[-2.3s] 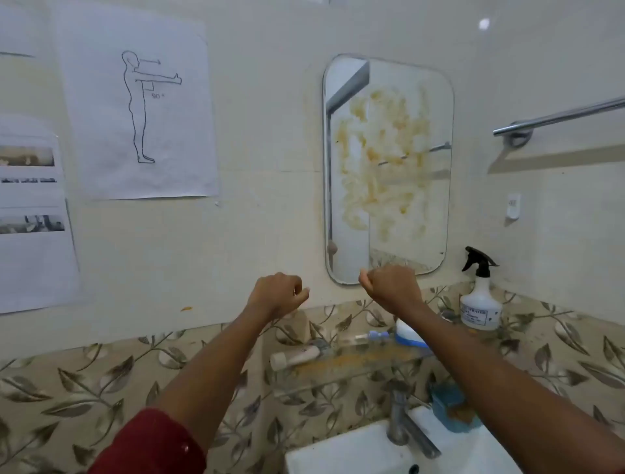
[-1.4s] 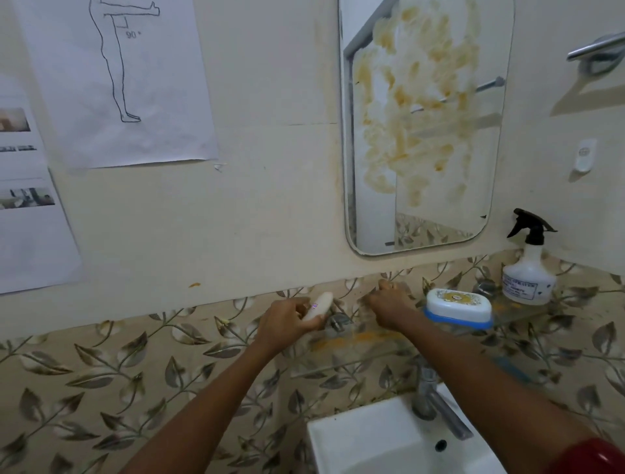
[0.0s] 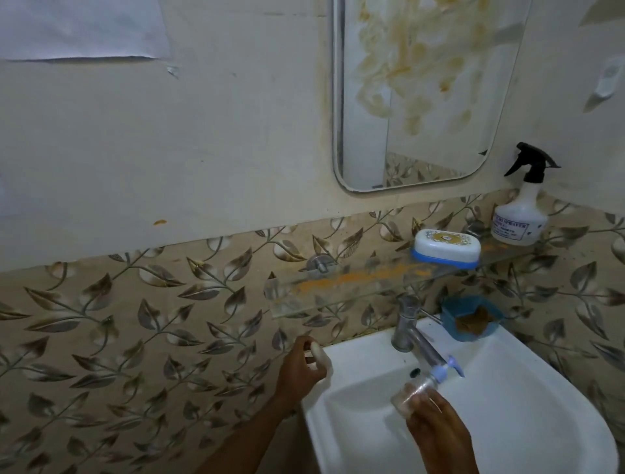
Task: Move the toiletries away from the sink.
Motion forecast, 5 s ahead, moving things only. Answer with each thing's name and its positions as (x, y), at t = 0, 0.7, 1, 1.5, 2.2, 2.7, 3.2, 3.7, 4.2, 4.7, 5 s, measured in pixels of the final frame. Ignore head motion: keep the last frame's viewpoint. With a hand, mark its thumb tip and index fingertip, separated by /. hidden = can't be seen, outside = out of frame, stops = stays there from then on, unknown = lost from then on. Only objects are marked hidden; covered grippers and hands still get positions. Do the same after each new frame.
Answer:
small clear bottle with blue pump: (420, 389) (360, 345) (353, 342) stops
white and blue soap box: (446, 248) (446, 248) (446, 248) (446, 248) (441, 246) (445, 247) (444, 259) (401, 352) (378, 340) (378, 347) (381, 347)
left hand: (325, 372)/(318, 346) (329, 375)/(313, 329) (330, 370)/(317, 323) (333, 357)/(324, 320) (348, 331)/(346, 311) (351, 331)/(349, 306) (346, 329)/(350, 305) (340, 340)/(345, 321) (325, 339)/(339, 319) (331, 350)/(348, 330) (361, 304)/(378, 297)
right hand: (413, 395)/(410, 376) (353, 357)/(358, 342) (344, 359)/(354, 340) (361, 369)/(369, 346) (453, 250)/(451, 235) (446, 251)/(440, 225) (446, 275)/(454, 235) (391, 368)/(415, 342) (370, 355)/(392, 335) (388, 355)/(400, 339) (458, 327)/(470, 342)

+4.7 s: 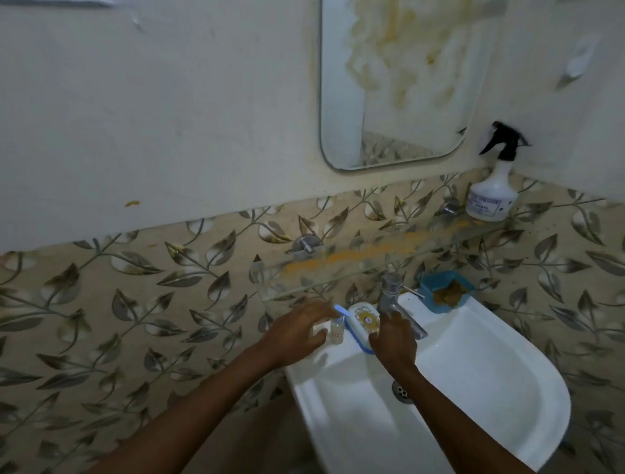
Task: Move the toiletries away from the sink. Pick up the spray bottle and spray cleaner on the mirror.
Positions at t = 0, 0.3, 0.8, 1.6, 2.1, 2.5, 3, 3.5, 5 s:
white spray bottle with black trigger: (494, 185) (494, 185) (489, 186) (496, 168) (437, 142) (437, 121) (441, 84) (481, 60) (550, 49)
left hand: (322, 330)/(338, 310) (356, 283)/(370, 275) (358, 188)/(370, 181) (372, 160)/(389, 147) (460, 171)/(431, 106) (457, 159)/(424, 74) outside outside outside
right hand: (373, 331)/(383, 316) (439, 301)/(450, 313) (504, 185)/(514, 183) (507, 132)/(522, 123) (432, 85)/(454, 69) (431, 49)/(436, 31) outside outside outside

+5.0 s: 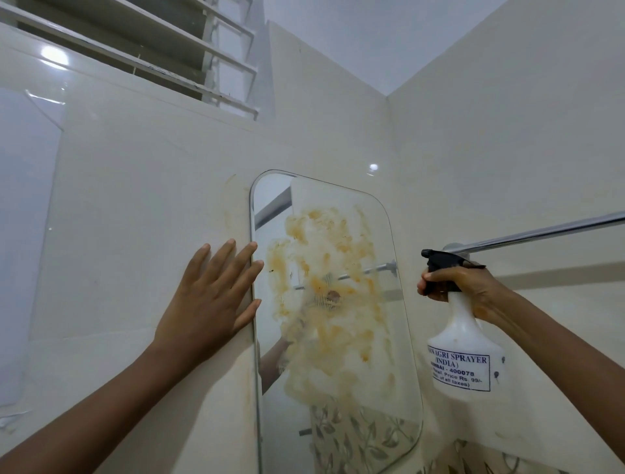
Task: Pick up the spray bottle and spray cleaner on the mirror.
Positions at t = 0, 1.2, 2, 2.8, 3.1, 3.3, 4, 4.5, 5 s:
white spray bottle with black trigger: (464, 340) (463, 402) outside outside outside outside outside (471, 455) (471, 465)
right hand: (425, 279)/(426, 275) (411, 317)/(414, 323) (406, 415)/(422, 437) (402, 436)/(416, 452) (405, 424)/(412, 443) (406, 428)/(404, 440) (396, 380)/(395, 383) (405, 353)/(398, 352) (411, 365)/(407, 365)

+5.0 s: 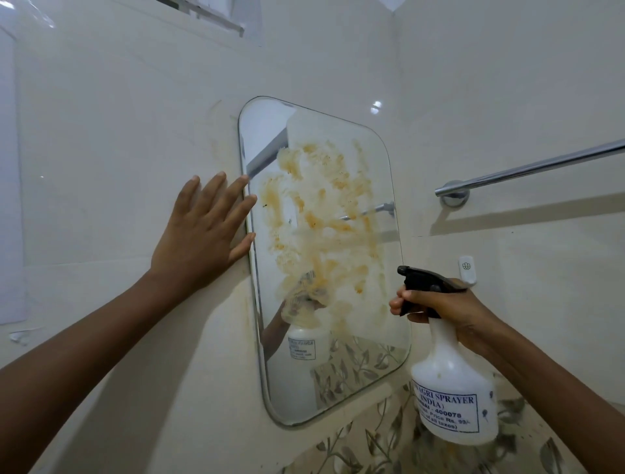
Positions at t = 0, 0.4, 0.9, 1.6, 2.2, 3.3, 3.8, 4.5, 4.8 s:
white spray bottle with black trigger: (450, 373) (461, 381) (442, 337) (422, 270) (384, 231) (449, 338) (478, 404) (516, 452) outside
left hand: (249, 230)/(242, 193) (249, 232)/(242, 193) (249, 230)/(242, 192) (248, 231)/(240, 196) (247, 232)/(240, 198) (248, 233)/(241, 196) (249, 234)/(241, 197) (252, 241)/(243, 202) (245, 365)/(256, 324)
right hand: (402, 292)/(398, 293) (400, 298)/(399, 303) (401, 249)/(404, 263) (387, 207)/(383, 205) (345, 162)/(343, 156) (368, 253)/(372, 271) (412, 320)/(412, 332) (451, 371)/(451, 374) (407, 455)/(385, 442)

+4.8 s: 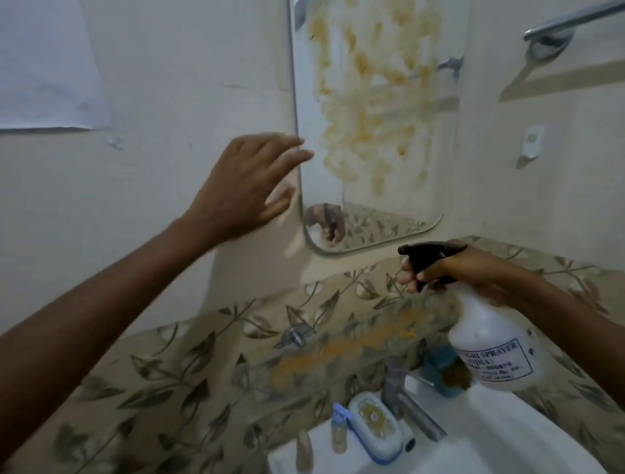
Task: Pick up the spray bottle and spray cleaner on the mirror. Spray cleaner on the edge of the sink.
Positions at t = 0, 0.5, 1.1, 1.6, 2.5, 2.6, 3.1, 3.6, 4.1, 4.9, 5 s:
white spray bottle with black trigger: (484, 330) (417, 415) (436, 428) (501, 431) (530, 385) (526, 376) (534, 364) (490, 409) (426, 443) outside outside
left hand: (292, 187)/(302, 155) (221, 368)/(230, 359) (256, 356)/(269, 347) (287, 343)/(300, 337) (305, 332)/(317, 331) (306, 332)/(319, 331) (308, 333)/(319, 331) (289, 344)/(300, 341) (264, 355)/(275, 350) (283, 362)/(295, 351) (327, 372)/(337, 359)
right hand: (420, 278)/(403, 269) (328, 349)/(337, 365) (374, 378)/(367, 380) (424, 364)/(413, 354) (476, 318)/(471, 320) (485, 310)/(483, 319) (502, 299)/(506, 316) (432, 336)/(434, 349) (362, 371)/(386, 385) (334, 429)/(334, 441) (355, 436)/(353, 437)

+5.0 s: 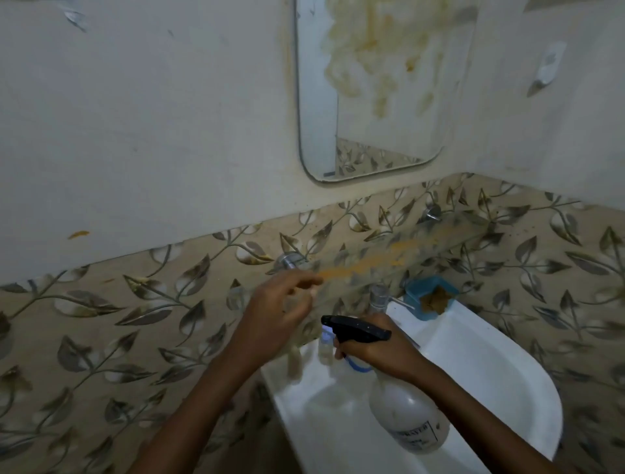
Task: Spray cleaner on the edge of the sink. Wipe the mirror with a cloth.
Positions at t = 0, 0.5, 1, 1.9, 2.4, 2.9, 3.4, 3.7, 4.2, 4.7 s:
white spray bottle with black trigger: (400, 398) (493, 380) (475, 317) (428, 269) stops
brown cloth: (435, 300) (435, 300) (435, 300) (435, 300) (435, 300) (422, 290) (457, 257) (501, 266) (468, 218) (410, 189)
left hand: (317, 290)/(326, 280) (439, 340)/(448, 338) (414, 312)/(423, 303) (382, 321)/(394, 317) (399, 319)/(409, 317) (396, 331)/(405, 315) (433, 323)/(451, 317) (437, 266)/(450, 248) (450, 171)/(452, 170) (396, 63)/(402, 52)
right hand: (341, 344)/(338, 348) (424, 368)/(427, 361) (446, 323)/(452, 318) (419, 298)/(415, 291) (433, 287)/(431, 305) (428, 282)/(430, 283) (468, 256)/(469, 256) (533, 265)/(512, 257) (539, 209)/(485, 194) (421, 165)/(412, 170)

